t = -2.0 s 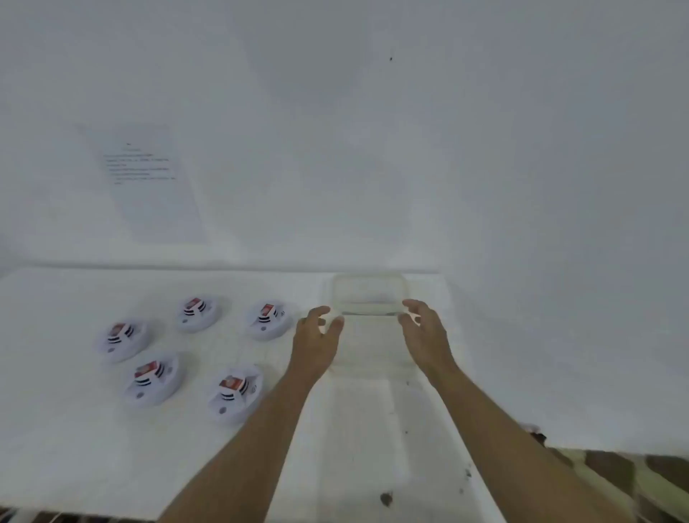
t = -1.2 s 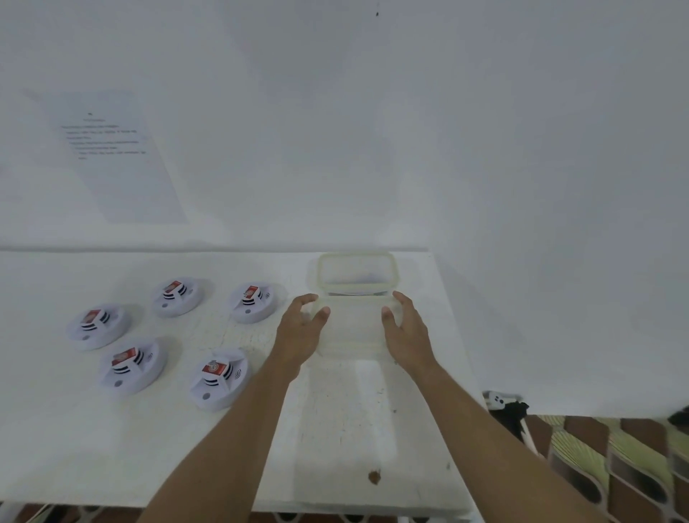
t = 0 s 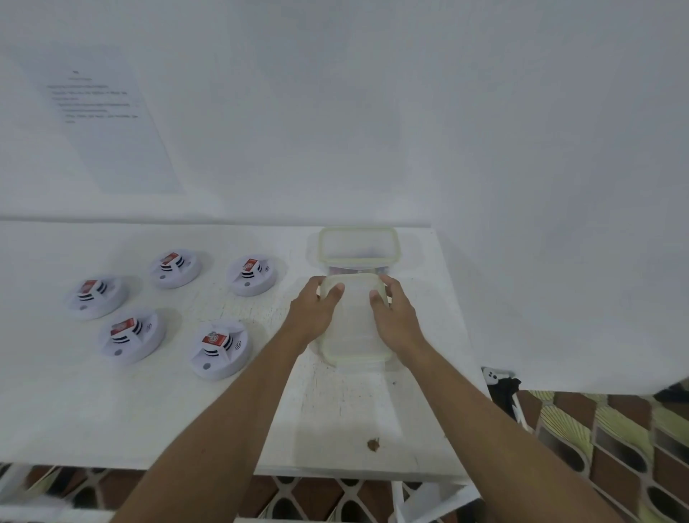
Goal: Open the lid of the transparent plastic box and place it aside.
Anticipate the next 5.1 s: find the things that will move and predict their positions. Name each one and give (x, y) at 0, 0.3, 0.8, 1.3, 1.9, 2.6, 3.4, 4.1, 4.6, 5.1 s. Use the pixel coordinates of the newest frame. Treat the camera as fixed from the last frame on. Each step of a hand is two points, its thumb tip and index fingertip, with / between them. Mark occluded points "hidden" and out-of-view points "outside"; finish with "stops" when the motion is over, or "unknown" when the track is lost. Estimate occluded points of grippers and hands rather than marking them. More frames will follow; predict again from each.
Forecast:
empty clear plastic box: (354, 329) (354, 328) (354, 332) (354, 322) (356, 323) (349, 327) (349, 327) (356, 326) (359, 310) (354, 303)
clear green-rimmed lid: (354, 317) (354, 317) (354, 321) (355, 311) (357, 312) (350, 315) (350, 316) (355, 315) (360, 297) (360, 293)
left hand: (341, 281)/(335, 282) (340, 278)/(332, 278) (335, 281)/(327, 287) (327, 277)/(330, 280) (350, 291)/(349, 278) (338, 284)/(322, 273) (337, 280)/(332, 266) (328, 283)/(308, 292) (322, 281)/(309, 291) (323, 278)/(304, 287)
right hand: (375, 289)/(379, 273) (375, 288)/(378, 273) (369, 289)/(372, 270) (383, 291)/(391, 286) (381, 290)/(389, 287) (377, 287)/(380, 268) (375, 288)/(377, 269) (393, 302)/(389, 305) (399, 284)/(409, 290) (403, 278)/(410, 287)

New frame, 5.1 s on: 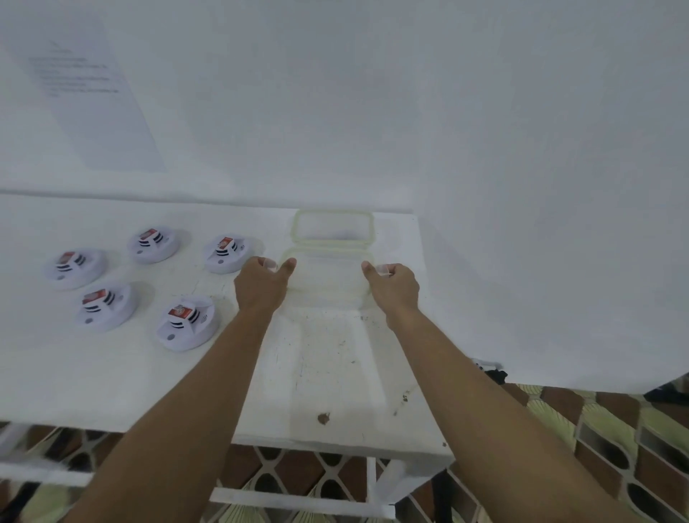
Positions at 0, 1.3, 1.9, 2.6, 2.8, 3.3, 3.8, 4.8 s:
clear green-rimmed lid: (327, 274) (315, 357) (310, 365) stops
left hand: (289, 257)/(273, 266) (259, 347)/(256, 331) (258, 295)/(257, 283) (308, 211)/(298, 208) (312, 214)/(304, 212) (320, 212)/(313, 204) (338, 203)/(311, 206) (332, 198)/(328, 191)
right hand: (369, 260)/(377, 270) (352, 368)/(361, 341) (352, 321)/(353, 306) (358, 213)/(368, 206) (363, 214)/(366, 213) (358, 209)/(359, 206) (355, 202)/(365, 200) (357, 195)/(352, 199)

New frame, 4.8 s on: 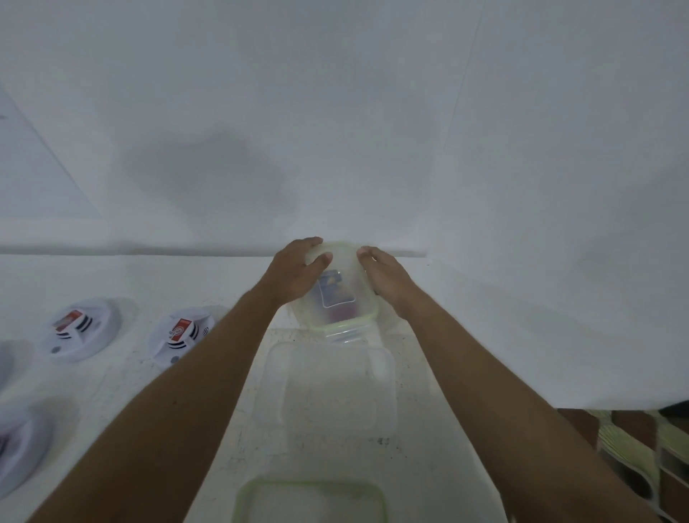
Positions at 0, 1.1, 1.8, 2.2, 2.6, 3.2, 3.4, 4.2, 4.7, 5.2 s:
clear plastic box of batteries: (336, 299) (333, 285) (337, 290) (336, 288) (335, 289) (337, 292) (335, 291) (337, 298) stops
clear green-rimmed lid: (336, 286) (333, 274) (337, 278) (336, 277) (335, 277) (337, 280) (335, 280) (336, 271) (297, 315) (287, 476)
left hand: (326, 253)/(319, 239) (297, 254)/(296, 239) (329, 259)/(301, 260) (324, 244)/(314, 232) (327, 246)/(322, 237) (329, 246)/(317, 236) (324, 251)/(305, 232) (267, 252)/(277, 264) (186, 301)/(207, 306) (222, 470)/(190, 421)
right hand: (360, 249)/(353, 250) (367, 258)/(374, 250) (364, 258)/(379, 248) (363, 259)/(373, 250) (360, 260)/(368, 251) (357, 255)/(364, 250) (369, 263)/(369, 262) (406, 255)/(398, 250) (396, 307)/(389, 300) (376, 459)/(398, 394)

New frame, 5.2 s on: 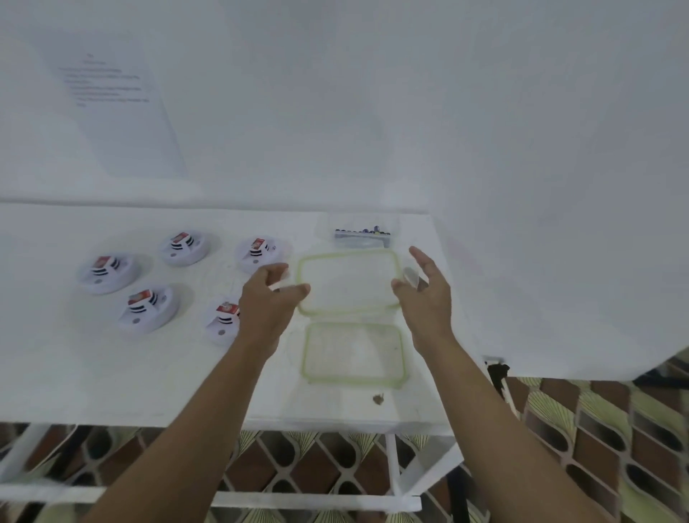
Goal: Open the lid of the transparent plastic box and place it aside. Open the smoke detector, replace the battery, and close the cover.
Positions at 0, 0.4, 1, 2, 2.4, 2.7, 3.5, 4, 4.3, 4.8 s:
clear green-rimmed lid: (349, 283) (352, 338) (349, 350) stops
white round smoke detector: (226, 322) (226, 322) (226, 322) (231, 319) (231, 318) (241, 329) (294, 261) (288, 265) (277, 267) (276, 274)
white detector mounting plate: hidden hidden hidden hidden hidden hidden (292, 256) (287, 259) (274, 261) (270, 267)
left hand: (309, 285)/(287, 266) (307, 329)/(297, 308) (309, 345)/(298, 325) (193, 354)/(178, 343) (192, 353)/(182, 341) (194, 351)/(180, 336) (273, 266)/(283, 262) (259, 249)/(264, 253) (247, 245)/(252, 246) (271, 287)/(261, 249)
right hand: (397, 282)/(410, 247) (393, 338)/(398, 304) (393, 348)/(394, 318) (237, 340)/(233, 296) (234, 345)/(224, 296) (242, 354)/(225, 295) (294, 281)/(298, 231) (300, 294)/(280, 239) (287, 297)/(267, 237) (284, 301)/(264, 251)

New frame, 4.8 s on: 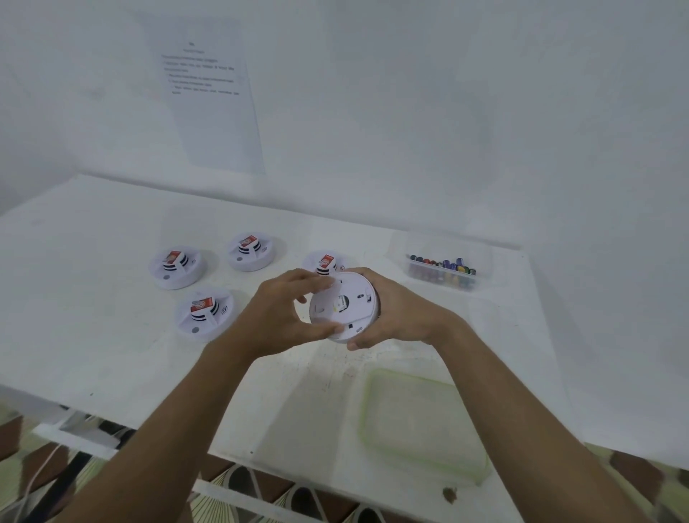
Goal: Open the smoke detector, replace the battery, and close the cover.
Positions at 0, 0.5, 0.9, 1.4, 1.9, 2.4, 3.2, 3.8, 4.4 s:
white round smoke detector: (344, 305) (337, 315) (328, 312) (356, 289) (338, 295) (313, 308) (311, 306) (301, 321) (344, 315)
white detector mounting plate: (342, 303) (335, 312) (327, 310) (296, 318) (297, 335) (287, 341) stops
black AA battery: hidden hidden hidden (365, 286) (347, 290) (320, 322) (299, 317) (282, 325) (332, 311)
black AA battery: hidden hidden hidden (372, 285) (355, 290) (317, 315) (305, 312) (292, 325) (330, 324)
left hand: (342, 330)/(335, 280) (335, 339)/(328, 297) (322, 334)/(316, 297) (292, 343)/(280, 315) (293, 302)/(303, 305) (289, 300)/(299, 297) (291, 299)/(294, 281) (284, 307)/(283, 300) (321, 300)/(324, 303)
right hand: (353, 347)/(337, 281) (343, 356)/(331, 291) (334, 355)/(325, 288) (352, 328)/(359, 267) (334, 336)/(341, 271) (320, 314)/(328, 285) (325, 307)/(330, 303) (311, 296)/(320, 292) (352, 288)/(354, 271)

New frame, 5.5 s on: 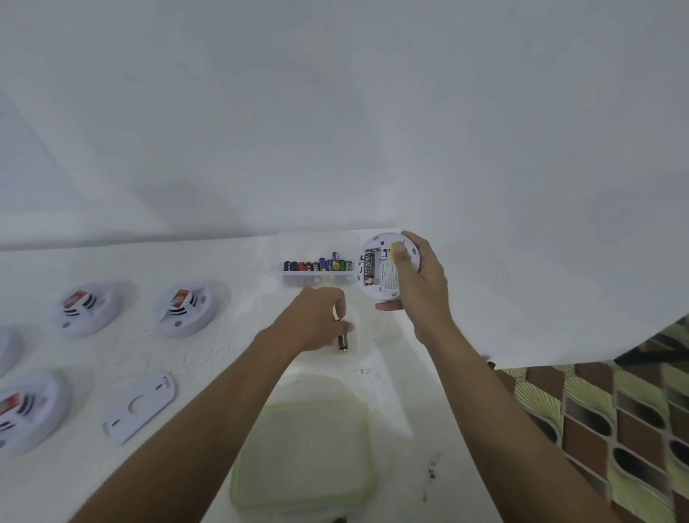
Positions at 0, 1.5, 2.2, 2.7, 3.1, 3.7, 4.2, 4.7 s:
white round smoke detector: (386, 266) (380, 276) (373, 269) (375, 267) (380, 270) (387, 254) stops
black AA battery: (369, 267) (369, 281) (345, 277) (336, 342) (340, 337) stops
blue and yellow battery: hidden hidden hidden hidden hidden (322, 261) (324, 247) (340, 232)
left hand: (352, 323)/(339, 319) (366, 294)/(360, 304) (331, 278)/(340, 266) (343, 323)/(335, 331) (335, 314)/(338, 325) (333, 264)/(321, 253) (327, 250)/(327, 243) (345, 230)/(344, 205)
right hand: (402, 245)/(399, 234) (382, 249)/(372, 248) (380, 245)/(373, 239) (386, 248)/(382, 236) (391, 251)/(387, 240) (400, 235)/(398, 226) stops

